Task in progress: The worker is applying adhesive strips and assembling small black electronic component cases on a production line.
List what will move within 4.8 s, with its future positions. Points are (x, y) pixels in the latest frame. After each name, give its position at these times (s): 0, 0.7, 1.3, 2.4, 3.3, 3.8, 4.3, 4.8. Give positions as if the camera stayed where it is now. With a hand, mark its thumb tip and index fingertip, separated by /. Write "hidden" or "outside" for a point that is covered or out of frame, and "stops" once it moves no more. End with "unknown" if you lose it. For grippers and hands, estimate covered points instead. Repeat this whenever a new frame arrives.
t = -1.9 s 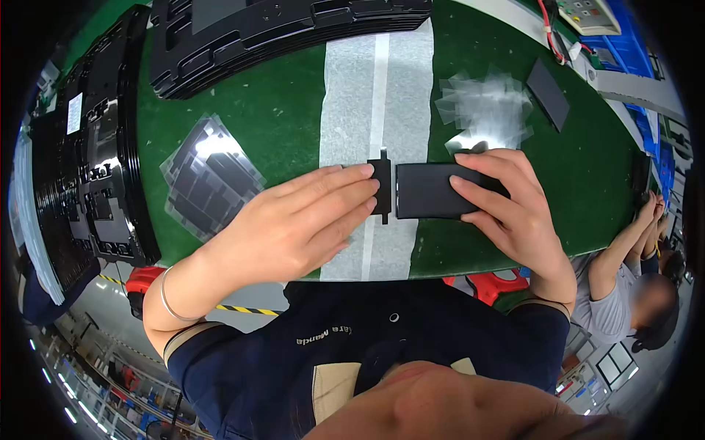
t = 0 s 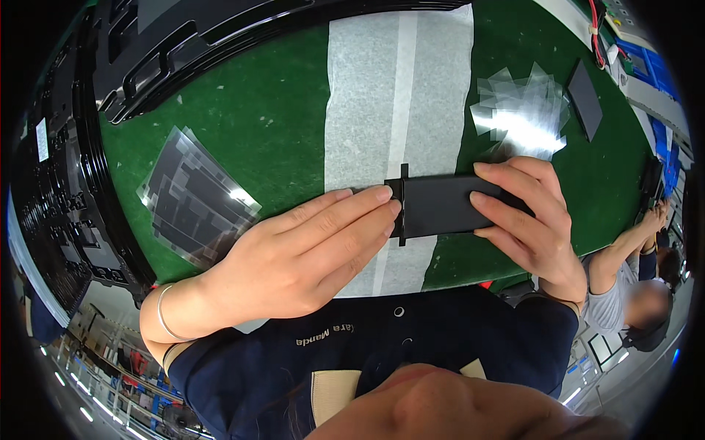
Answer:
flat black rectangular battery case: (457, 203) (457, 204) (448, 223) (402, 287) (453, 310) (456, 303) (421, 306) (422, 323)
black tabbed adhesive strip: (398, 205) (399, 204) (406, 198) (405, 272) hidden hidden (423, 295) (420, 287)
left hand: (343, 255)/(376, 224) (343, 256)/(381, 223) (358, 277)/(377, 270) (398, 286)/(401, 277) (422, 305)/(410, 323) (456, 323)/(440, 301) (418, 306)/(429, 290) (419, 293)/(444, 293)
right hand: (487, 234)/(480, 196) (485, 232)/(474, 204) (475, 261)/(471, 251) (531, 169)/(550, 182) (434, 292)/(456, 304) (444, 290)/(466, 295) (452, 306)/(473, 300) (425, 335)/(468, 337)

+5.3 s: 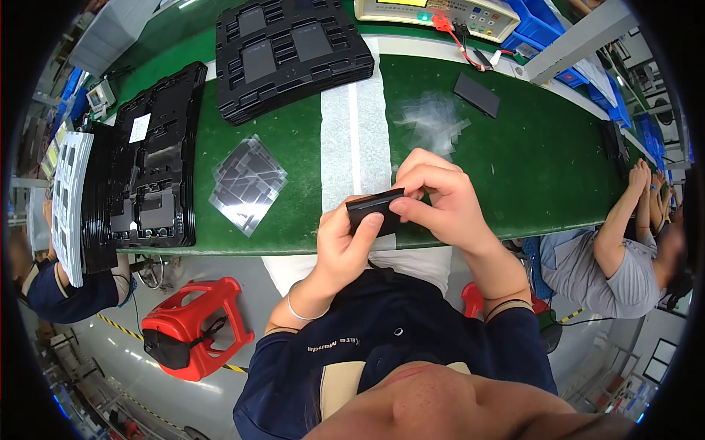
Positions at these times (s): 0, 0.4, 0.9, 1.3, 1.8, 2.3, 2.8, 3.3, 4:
flat black rectangular battery case: (377, 212) (387, 209) (378, 213) (368, 202) (383, 214) (379, 208) (366, 199) (378, 201) (304, 136)
black tabbed adhesive strip: (374, 199) (408, 184) (392, 177) (379, 171) hidden hidden hidden hidden hidden
left hand: (376, 216)/(387, 199) (378, 226)/(395, 228) (365, 222)/(384, 231) (357, 214)/(380, 227) (378, 229)/(391, 232) (369, 218)/(389, 228) (358, 206)/(378, 215) (373, 213)/(387, 219) (297, 146)/(298, 142)
right hand: (396, 209)/(392, 195) (387, 204)/(379, 185) (387, 211)/(374, 173) (412, 190)/(411, 179) (392, 186)/(395, 182) (389, 166)/(383, 182) (384, 169)/(385, 178) (395, 177)/(394, 180) (384, 183)/(374, 179)

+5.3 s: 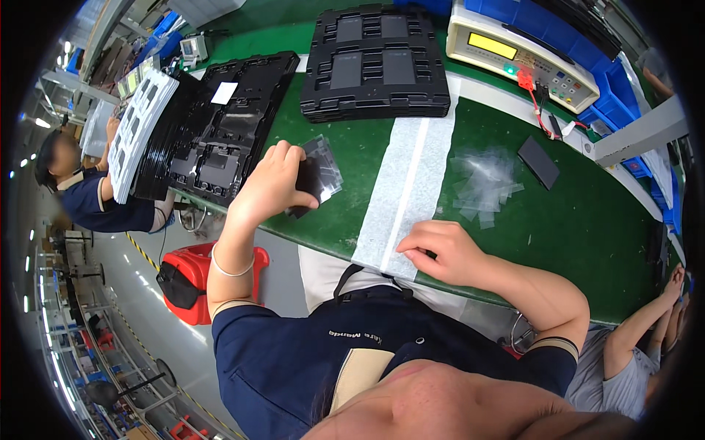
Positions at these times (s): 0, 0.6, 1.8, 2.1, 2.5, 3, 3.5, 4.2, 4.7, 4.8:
flat black rectangular battery case: (349, 29) (349, 29) (349, 29) (349, 29) (349, 29) (349, 29) (350, 26) (418, 190) (426, 205) (427, 203)
clear sheet of black adhesive strips: hidden (292, 161) (413, 221) (408, 234) (381, 206) (373, 200) stops
left hand: (311, 203)/(304, 159) (294, 166)/(283, 133) (424, 211)/(423, 202) (420, 234)/(422, 224) (391, 199)/(406, 169) (336, 20)/(339, 18) (334, 11)/(334, 12) (410, 165)/(411, 143) (422, 201)/(424, 222) (424, 199)/(425, 220)
right hand: (410, 255)/(406, 252) (411, 250)/(407, 246) (426, 216)/(448, 209) (428, 229)/(445, 226) (480, 184)/(488, 176) (456, 203)/(462, 186) (448, 213)/(452, 195) (428, 181)/(439, 150) (451, 176)/(446, 186) (449, 179)/(450, 183)

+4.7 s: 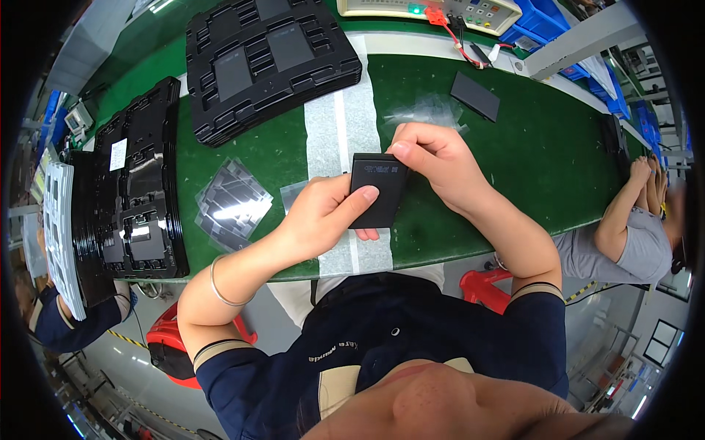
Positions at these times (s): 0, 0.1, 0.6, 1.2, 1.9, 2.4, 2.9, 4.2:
flat black rectangular battery case: (376, 190) (376, 187) (376, 184) (368, 177) (362, 189) (415, 187) (416, 215) (420, 221)
clear sheet of black adhesive strips: (303, 200) (303, 200) (303, 200) (303, 200) (303, 200) (320, 202) (322, 210) (320, 210)
black tabbed adhesive strip: hidden hidden hidden hidden hidden (352, 200) (359, 214) (361, 218)
left hand: (370, 187)/(380, 207) (371, 184)/(379, 204) (367, 180)/(390, 192) (361, 173)/(379, 175) (347, 204)/(383, 188) (337, 256)/(342, 217) (336, 268)/(345, 225) (341, 270)/(347, 226)
right hand: (393, 148)/(390, 160) (391, 152)/(393, 155) (396, 171)/(394, 129) (390, 176)/(388, 127) (410, 229)/(359, 193) (435, 204)/(414, 177) (433, 219)/(407, 190) (429, 220)/(404, 191)

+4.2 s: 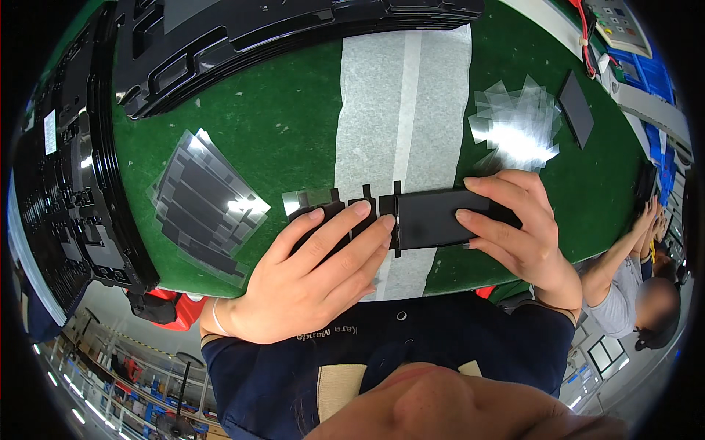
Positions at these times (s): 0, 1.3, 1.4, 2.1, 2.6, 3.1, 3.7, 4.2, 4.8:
flat black rectangular battery case: (452, 217) (451, 215) (450, 216) (396, 312) (394, 317) (423, 319) (440, 332) (422, 309) (414, 316)
clear sheet of black adhesive strips: (340, 216) (340, 217) (341, 216) (382, 269) (417, 247) (394, 216) stops
black tabbed adhesive strip: (390, 218) (391, 217) (390, 215) (387, 288) (399, 302) (429, 309) (427, 304) (426, 300) hidden
left hand: (357, 288)/(375, 242) (357, 288)/(375, 242) (355, 282)/(373, 247) (377, 321)/(388, 292) (387, 318)/(392, 309) (402, 324)/(409, 326) (429, 331)/(416, 341) (408, 312)/(409, 295) (407, 300)/(426, 300)
right hand: (477, 246)/(465, 213) (476, 243)/(461, 219) (474, 243)/(464, 223) (414, 338)/(442, 318) (463, 269)/(456, 275) (417, 315)/(426, 305) (423, 317)/(448, 333) (420, 314)/(442, 300) (435, 319)/(459, 317)

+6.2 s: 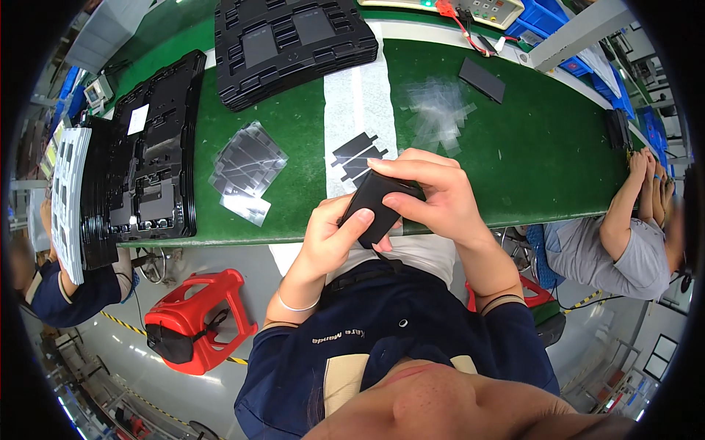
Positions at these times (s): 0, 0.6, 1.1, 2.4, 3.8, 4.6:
flat black rectangular battery case: (378, 207) (370, 198) (382, 206) (316, 143) hidden hidden
left hand: (367, 211)/(389, 211) (355, 199)/(383, 198) (379, 211)/(394, 214) (313, 147)/(314, 140) outside outside
right hand: (385, 201)/(372, 165) (403, 180)/(404, 165) (384, 177)/(396, 175) (415, 160)/(423, 155) (408, 188)/(417, 179) (419, 177)/(423, 170)

